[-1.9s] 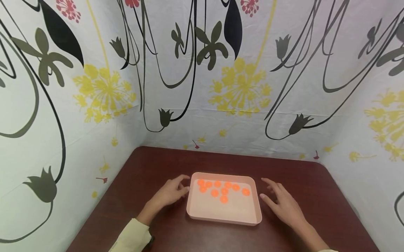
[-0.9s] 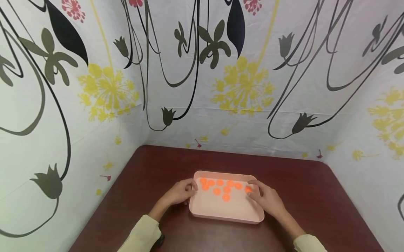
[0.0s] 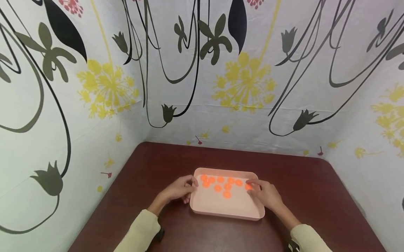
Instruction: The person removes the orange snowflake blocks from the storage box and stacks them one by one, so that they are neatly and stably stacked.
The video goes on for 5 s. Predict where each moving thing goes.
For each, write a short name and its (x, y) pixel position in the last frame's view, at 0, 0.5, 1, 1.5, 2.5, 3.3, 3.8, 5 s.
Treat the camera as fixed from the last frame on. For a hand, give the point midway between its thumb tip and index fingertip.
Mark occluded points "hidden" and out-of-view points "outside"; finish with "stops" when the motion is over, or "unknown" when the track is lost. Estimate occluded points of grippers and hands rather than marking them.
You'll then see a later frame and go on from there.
orange snowflake block: (249, 186) (249, 187) (249, 188) (250, 188) (270, 180) (272, 183) stops
right hand: (251, 186) (251, 187) (252, 189) (252, 189) (273, 180) (275, 183) (273, 184) (243, 180)

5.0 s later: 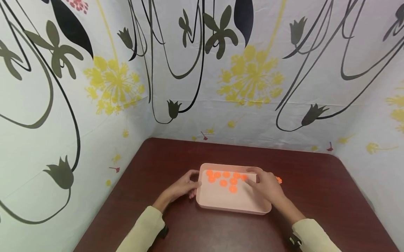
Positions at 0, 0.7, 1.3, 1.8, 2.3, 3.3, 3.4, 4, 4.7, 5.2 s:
orange snowflake block: (244, 178) (245, 178) (244, 178) (244, 177) (252, 169) (278, 179) stops
right hand: (249, 176) (249, 176) (247, 177) (244, 176) (256, 170) (283, 178) (283, 178) (281, 179) (275, 175) (251, 179)

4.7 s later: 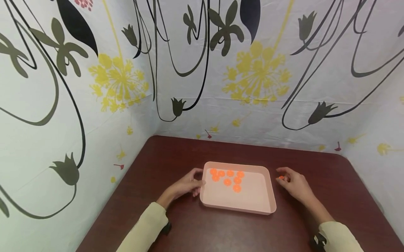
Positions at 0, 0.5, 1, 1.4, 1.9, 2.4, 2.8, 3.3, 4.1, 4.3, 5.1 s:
orange snowflake block: (237, 188) (237, 188) (237, 188) (237, 188) (238, 189) (238, 188) (238, 189) (238, 189) (245, 184) (252, 182) (277, 175)
right hand: (280, 175) (256, 178) (245, 188) (242, 190) (243, 191) (242, 190) (242, 190) (242, 191) (249, 186) (256, 184) (280, 176)

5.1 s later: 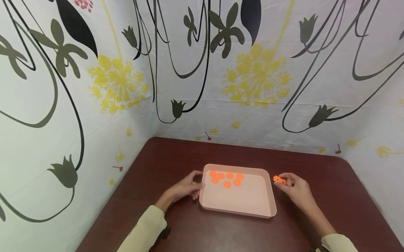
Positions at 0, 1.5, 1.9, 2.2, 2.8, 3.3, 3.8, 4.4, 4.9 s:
right hand: (281, 180) (287, 183) (287, 182) (283, 179) (267, 173) (249, 175) (243, 184) stops

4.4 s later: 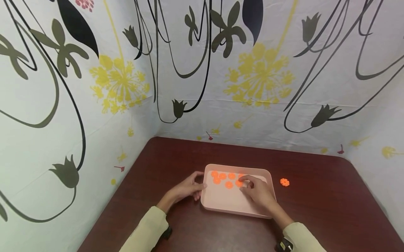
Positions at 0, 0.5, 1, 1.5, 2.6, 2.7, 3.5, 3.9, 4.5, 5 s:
orange snowflake block: (239, 183) (240, 185) (240, 184) (240, 185) (241, 186) (241, 186) (241, 187) (242, 186) (260, 177) (280, 177)
right hand: (244, 184) (243, 185) (243, 185) (243, 186) (243, 187) (243, 188) (244, 188) (246, 188) (263, 178) (283, 179)

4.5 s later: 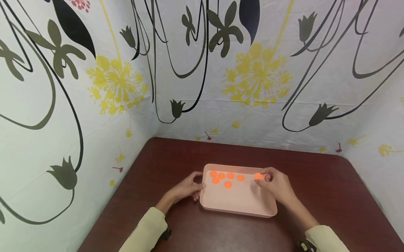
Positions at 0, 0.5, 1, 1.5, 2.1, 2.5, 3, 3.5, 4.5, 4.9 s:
orange snowflake block: (258, 176) (278, 176) (284, 179) stops
right hand: (262, 177) (281, 178) (288, 180) (288, 182) (287, 182) (282, 174) (258, 172) (246, 174) (244, 178) (244, 178)

